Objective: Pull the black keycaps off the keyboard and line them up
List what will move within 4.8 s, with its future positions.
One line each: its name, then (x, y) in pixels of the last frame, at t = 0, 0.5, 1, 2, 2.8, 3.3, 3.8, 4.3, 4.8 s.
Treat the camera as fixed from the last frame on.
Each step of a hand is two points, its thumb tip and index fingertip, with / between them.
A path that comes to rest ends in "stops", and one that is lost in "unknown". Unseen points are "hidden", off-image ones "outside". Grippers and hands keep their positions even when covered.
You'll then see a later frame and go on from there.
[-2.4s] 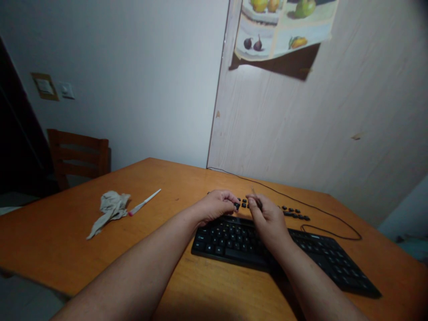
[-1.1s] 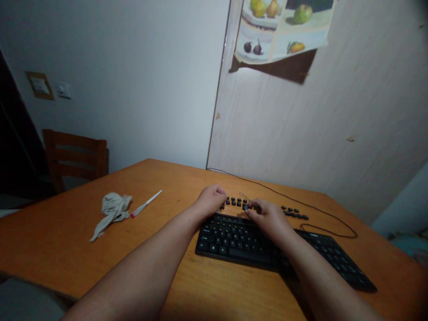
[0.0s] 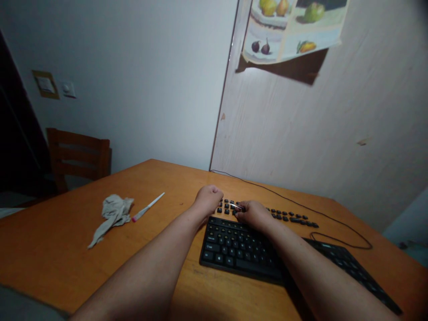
wire keycap puller: (239, 208) (240, 208) (244, 207) (277, 205) (256, 218) (249, 224) (252, 222) (257, 222) (272, 213)
left hand: (222, 197)/(221, 198) (223, 197)/(221, 199) (222, 197)/(221, 199) (224, 200)/(224, 201) (231, 208)/(230, 211) (234, 212)/(232, 216) (234, 213)/(232, 217) (235, 218)/(234, 220) (238, 217)/(238, 219)
right hand: (239, 217)/(237, 215) (238, 216)/(237, 215) (239, 213)/(239, 212) (271, 201)/(262, 203) (249, 222)/(246, 225) (244, 228)/(241, 232) (241, 225)/(244, 231) (244, 221)/(251, 231) (258, 209)/(261, 218)

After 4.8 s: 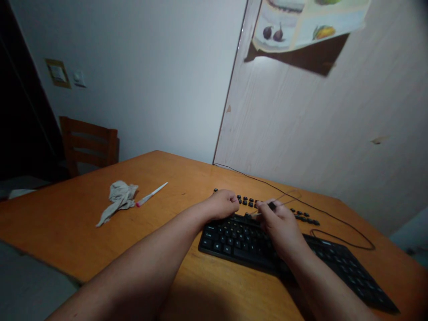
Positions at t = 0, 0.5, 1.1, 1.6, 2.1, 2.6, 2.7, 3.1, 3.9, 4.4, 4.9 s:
wire keycap puller: (272, 206) (270, 207) (277, 202) (261, 213) (265, 209) (254, 202) (251, 202) (250, 203) (248, 202) (255, 197) (284, 200)
black keycap: (248, 216) (247, 214) (245, 210) (246, 211) (252, 209) (244, 206) (243, 206) stops
left hand: (238, 209)/(237, 211) (247, 216)/(249, 212) (244, 214)/(245, 210) (245, 216)/(246, 205) (237, 202)/(237, 197) (229, 196)/(228, 195) (228, 194)/(228, 194) (228, 194)/(228, 195) stops
right hand: (258, 202)/(261, 211) (257, 201)/(260, 209) (270, 199)/(263, 205) (251, 216)/(248, 211) (255, 213)/(255, 211) (249, 210)/(249, 209) (246, 210)/(247, 209) (246, 210)/(245, 210) (245, 210)/(245, 210) (249, 199)/(249, 204) (281, 190)/(273, 201)

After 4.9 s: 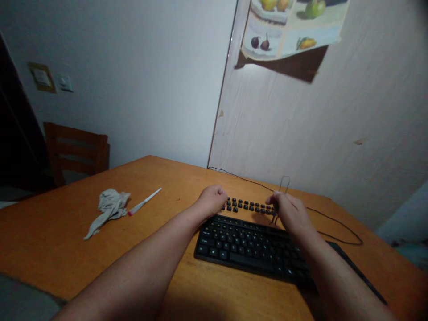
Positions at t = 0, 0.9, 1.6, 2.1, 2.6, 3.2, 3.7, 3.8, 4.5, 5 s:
wire keycap puller: (278, 202) (256, 218) (247, 222) (253, 218) (257, 218) (257, 217) (272, 209) (272, 208) (277, 209) (258, 216)
black keycap: hidden hidden hidden hidden hidden (240, 224) (250, 218) (250, 217) (243, 213) (243, 214)
left hand: (226, 200)/(225, 201) (231, 209)/(230, 211) (231, 209)/(230, 213) (232, 209)/(230, 212) (233, 218)/(236, 218) (233, 225)/(236, 221) (237, 220)/(242, 215) (242, 221)/(246, 216) (242, 218)/(243, 211) (243, 215)/(243, 210)
right hand: (274, 192)/(267, 202) (249, 222)/(246, 225) (243, 229)/(238, 232) (241, 220)/(245, 228) (244, 219)/(249, 224) (246, 219)/(250, 223) (257, 204)/(262, 210) (258, 203)/(262, 210) (268, 202)/(266, 210) (249, 219)/(246, 209)

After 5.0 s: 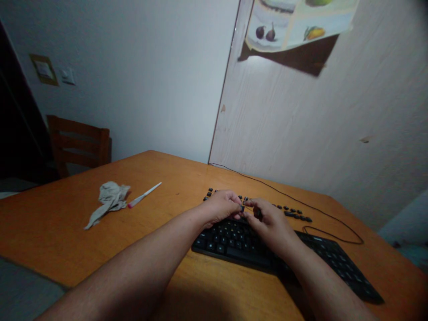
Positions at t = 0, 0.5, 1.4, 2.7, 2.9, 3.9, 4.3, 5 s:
wire keycap puller: (257, 212) (256, 214) (254, 202) (250, 203) (258, 196) (264, 210) (259, 217) (258, 216)
left hand: (241, 211)/(242, 206) (242, 210)/(243, 209) (224, 194)/(225, 195) (224, 194)/(225, 196) (225, 195)/(226, 196) (233, 205)/(233, 207) (233, 206)/(234, 209) (235, 208)/(235, 212)
right hand: (248, 215)/(245, 205) (247, 217)/(244, 212) (249, 210)/(249, 208) (244, 210)/(245, 209) (251, 199)/(251, 202) (259, 216)/(254, 217) (254, 222)/(249, 224) (244, 218)/(247, 226)

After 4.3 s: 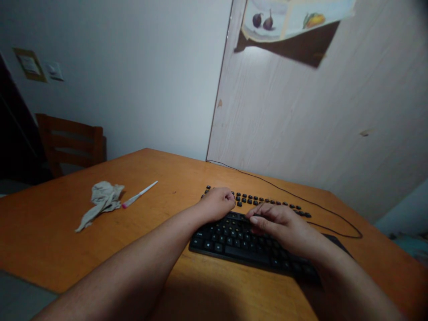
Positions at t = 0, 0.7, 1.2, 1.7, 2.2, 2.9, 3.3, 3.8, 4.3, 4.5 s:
wire keycap puller: (257, 214) (257, 213) (257, 214) (257, 213) (259, 211) (269, 206) (272, 203) (268, 206) (260, 213) (259, 213)
black keycap: hidden hidden hidden hidden hidden (249, 220) (250, 214) (245, 211) stops
left hand: (231, 204)/(232, 207) (233, 206)/(233, 210) (235, 213)/(236, 214) (234, 213)/(236, 215) (232, 217)/(236, 215) (232, 218)/(235, 215) (246, 220)/(248, 211) (245, 216)/(246, 208) (242, 210)/(243, 204) (242, 211)/(244, 205)
right hand: (252, 220)/(247, 221) (242, 216)/(245, 224) (241, 215)/(249, 220) (244, 215)/(250, 222) (246, 215)/(252, 218) (252, 209)/(258, 212) (255, 198)/(263, 207) (253, 200)/(254, 206) (247, 214)/(245, 204) (246, 216)/(244, 209)

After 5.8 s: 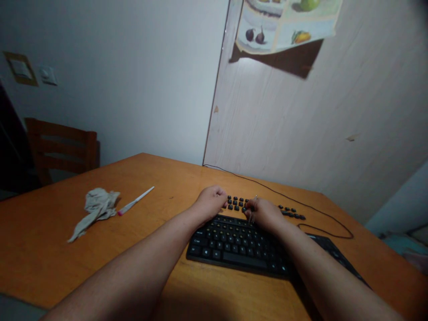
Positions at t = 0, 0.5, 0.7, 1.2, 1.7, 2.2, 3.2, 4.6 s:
wire keycap puller: (253, 207) (252, 207) (252, 207) (253, 208) (255, 208) (280, 204) (264, 216) (261, 218)
left hand: (227, 199)/(227, 201) (226, 201)/(228, 202) (226, 200)/(228, 201) (226, 201)/(228, 201) (227, 200)/(228, 200) (229, 203)/(230, 205) (232, 210)/(233, 213) (236, 228)/(239, 222)
right hand: (248, 212)/(246, 210) (248, 212)/(246, 210) (247, 212)/(246, 210) (248, 213)/(247, 211) (248, 210)/(249, 208) (271, 201)/(269, 206) (250, 215)/(256, 226) (249, 219)/(256, 227)

